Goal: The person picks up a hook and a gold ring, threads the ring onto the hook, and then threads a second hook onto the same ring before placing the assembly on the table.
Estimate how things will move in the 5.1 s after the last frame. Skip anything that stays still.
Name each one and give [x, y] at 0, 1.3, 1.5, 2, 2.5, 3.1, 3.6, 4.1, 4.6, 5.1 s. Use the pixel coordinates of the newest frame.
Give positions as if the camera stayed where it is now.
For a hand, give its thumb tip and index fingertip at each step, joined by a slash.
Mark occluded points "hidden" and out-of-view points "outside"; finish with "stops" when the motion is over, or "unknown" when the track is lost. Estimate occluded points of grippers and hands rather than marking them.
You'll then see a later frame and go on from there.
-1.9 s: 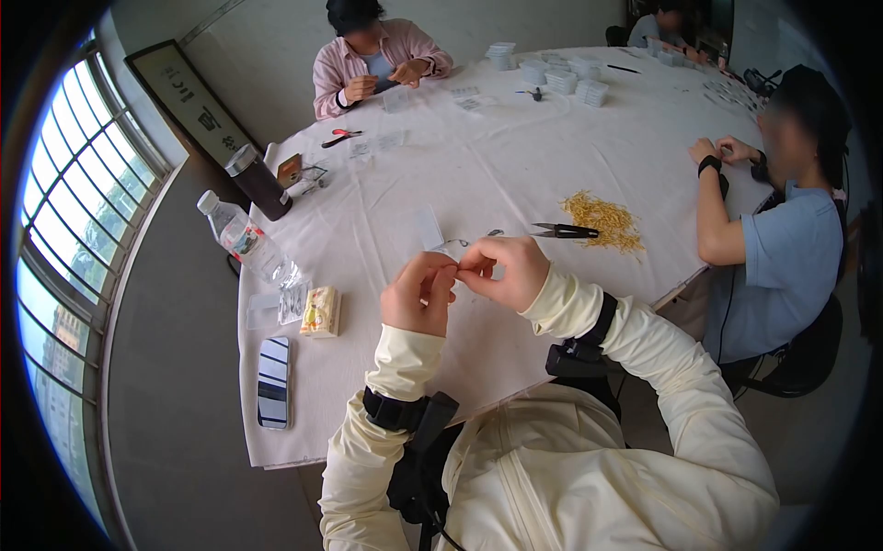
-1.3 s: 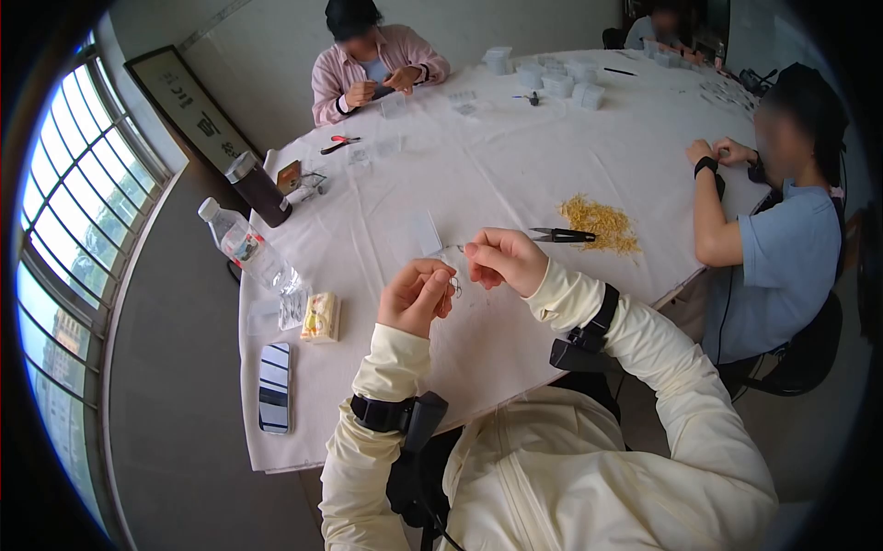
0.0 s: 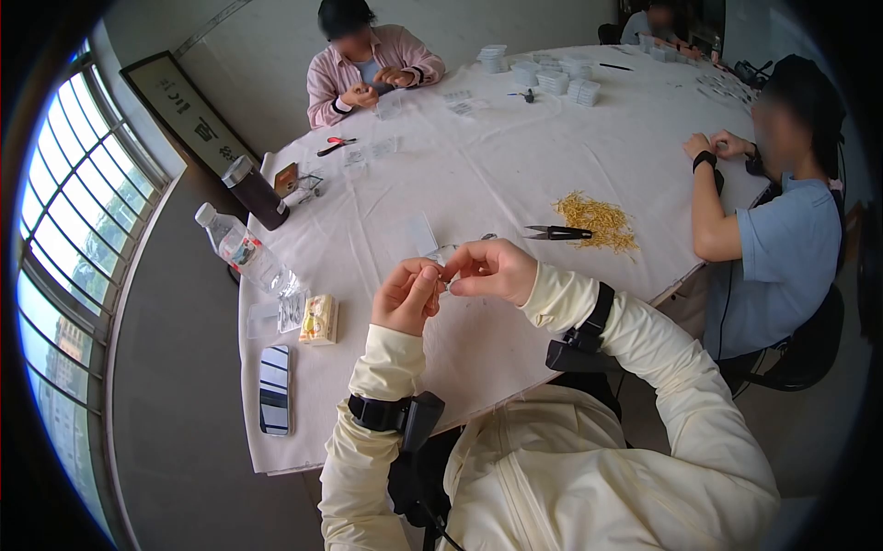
dark metal fishing hook: [447, 284] [454, 270] [455, 270] [453, 272] [458, 259] [458, 260] [458, 267] [460, 266] [453, 284] [453, 277]
left hand: [427, 268]/[435, 268] [441, 284]/[440, 278] [441, 284]/[440, 280] [440, 277]/[443, 273] [437, 278]/[440, 270] [440, 288]/[445, 281] [445, 282]/[446, 279] stops
right hand: [455, 288]/[445, 279] [467, 269]/[463, 265] [466, 264]/[464, 262] [462, 270]/[463, 270] [472, 249]/[471, 250] [476, 246]/[478, 244] [468, 260]/[470, 258] [472, 258]/[473, 260] [470, 258]/[466, 256] [459, 279]/[460, 274]

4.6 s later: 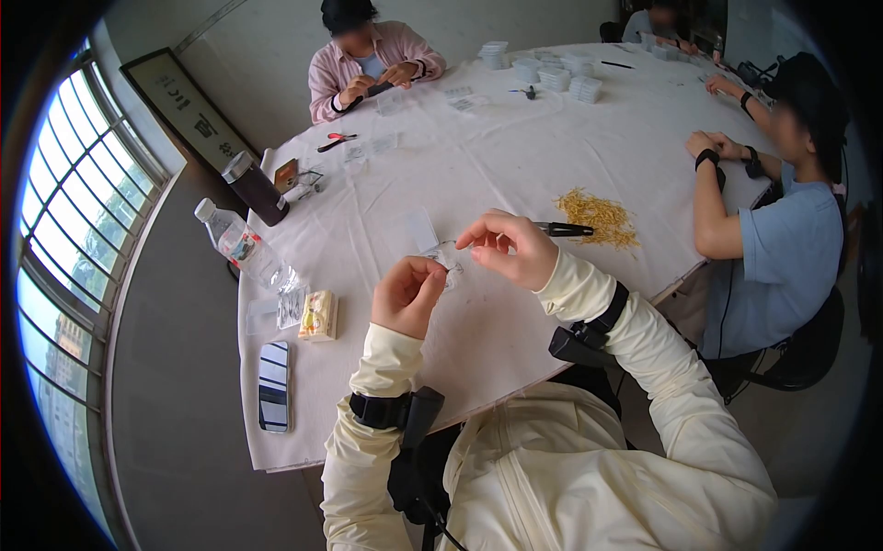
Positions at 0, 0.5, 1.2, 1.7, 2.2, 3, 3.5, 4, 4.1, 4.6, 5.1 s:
dark metal fishing hook: [454, 280] [454, 273] hidden hidden [453, 282] [458, 274] [457, 273] [462, 262] [463, 263] [451, 269] [455, 270]
right hand: [471, 254]/[467, 252] [460, 275]/[461, 270] [460, 274]/[459, 269] [461, 283]/[461, 274] [465, 279]/[463, 274] [463, 272]/[463, 269] [468, 269]/[470, 265] [477, 253]/[480, 251] [476, 253]/[479, 252] [467, 270]/[470, 267] [470, 266]/[473, 264]

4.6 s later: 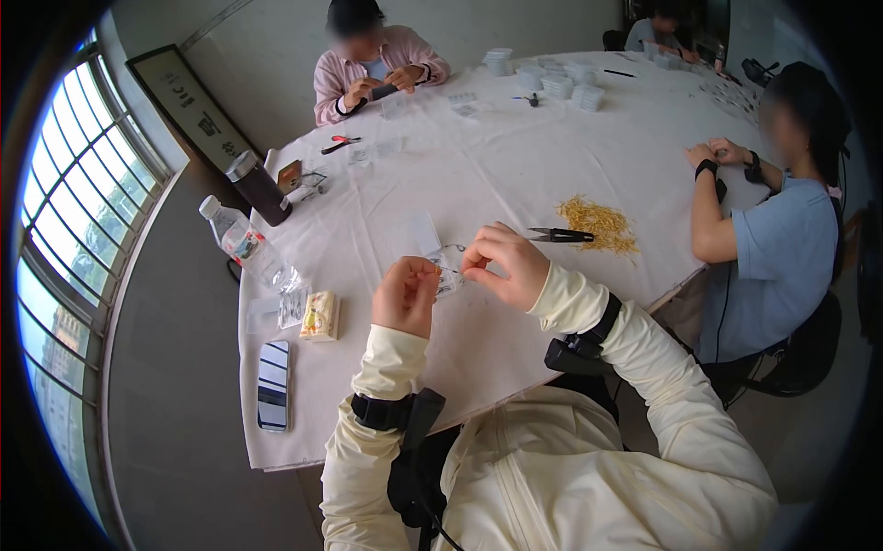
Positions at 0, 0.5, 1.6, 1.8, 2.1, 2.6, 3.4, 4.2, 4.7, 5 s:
small gold ring connector: [439, 270] [440, 271] [451, 289] [461, 282] [493, 307] [474, 293] [474, 300] [471, 292] stops
dark metal fishing hook: [454, 271] [458, 272] [482, 273] [485, 264] [505, 289] [479, 274] [484, 295] [475, 296] hidden hidden
left hand: [432, 275]/[430, 273] [431, 273]/[434, 269] [430, 281]/[447, 297] [441, 281]/[461, 283] [488, 311]/[495, 311] [468, 295]/[473, 297] [464, 300]/[472, 301] [458, 291]/[464, 290] [460, 294]/[467, 292] [463, 297]/[465, 292]
right hand: [470, 273]/[473, 270] [473, 269]/[476, 267] [497, 258]/[491, 266] [495, 250]/[492, 257] [509, 278]/[512, 280] [487, 262]/[487, 259] [514, 237]/[519, 234] [520, 246]/[522, 243] [485, 291]/[487, 288] [485, 292]/[487, 288]

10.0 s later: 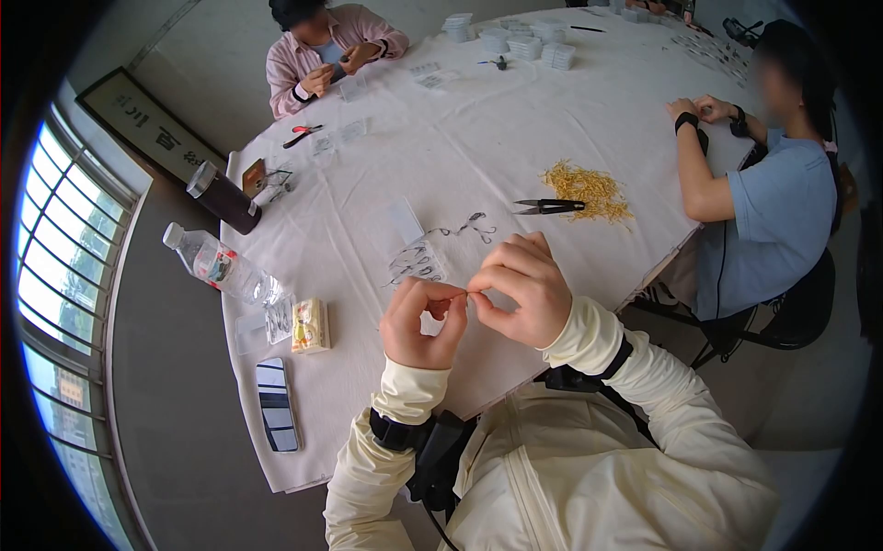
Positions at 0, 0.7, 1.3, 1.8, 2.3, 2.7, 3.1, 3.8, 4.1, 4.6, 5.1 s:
small gold ring connector: [464, 292] [464, 293] hidden hidden hidden hidden hidden hidden [398, 294] [412, 310] [434, 309]
dark metal fishing hook: [469, 302] [468, 302] hidden hidden hidden [417, 296] [426, 296] [430, 295] [426, 292] [460, 322] [479, 322]
dark metal fishing hook: [487, 234] [487, 234] [487, 234] [487, 234] [487, 234] [487, 234] [487, 234] [476, 246] [469, 254] [447, 290] [471, 306]
left hand: [460, 298]/[454, 296] [458, 298]/[454, 294] [382, 281]/[389, 284] [383, 283]/[386, 285] [382, 279]/[386, 280] [394, 282]/[396, 282] [400, 283]/[402, 283] [405, 286]/[407, 285] [412, 287]/[415, 287] [424, 310]/[432, 309] [450, 309]/[454, 309]
right hand: [481, 294]/[484, 293] [481, 297]/[485, 295] [496, 238]/[498, 234] [495, 231]/[485, 236] [457, 275]/[445, 239] [492, 224]/[485, 217] [508, 243]/[503, 247] [489, 238]/[494, 236] [480, 249]/[481, 246] [459, 291]/[453, 279] [487, 305]/[487, 294]

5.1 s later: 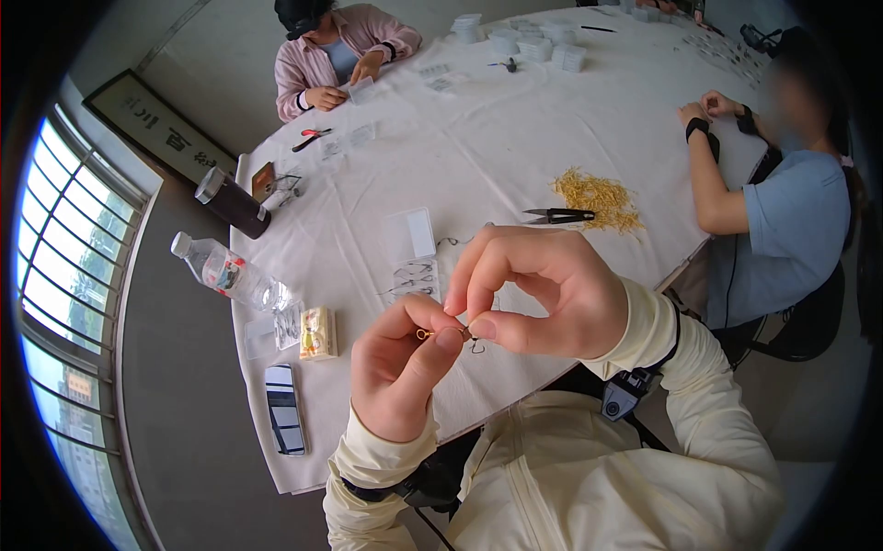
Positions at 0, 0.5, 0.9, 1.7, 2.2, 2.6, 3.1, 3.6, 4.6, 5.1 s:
dark metal fishing hook: [469, 332] [471, 332] [479, 343] [487, 343] [486, 345] [491, 347] stops
left hand: [449, 334]/[453, 333] [451, 332]/[455, 331] [453, 336]/[454, 333] [459, 339]/[458, 339] [458, 341]/[458, 340] [462, 342]/[461, 344] [457, 344]/[461, 342] [456, 345]/[464, 343] [464, 345]/[464, 345] [465, 347]/[466, 348]
right hand: [485, 332]/[484, 322] [489, 330]/[487, 323] [492, 330]/[493, 324] [497, 337]/[493, 332] [498, 335]/[497, 332] stops

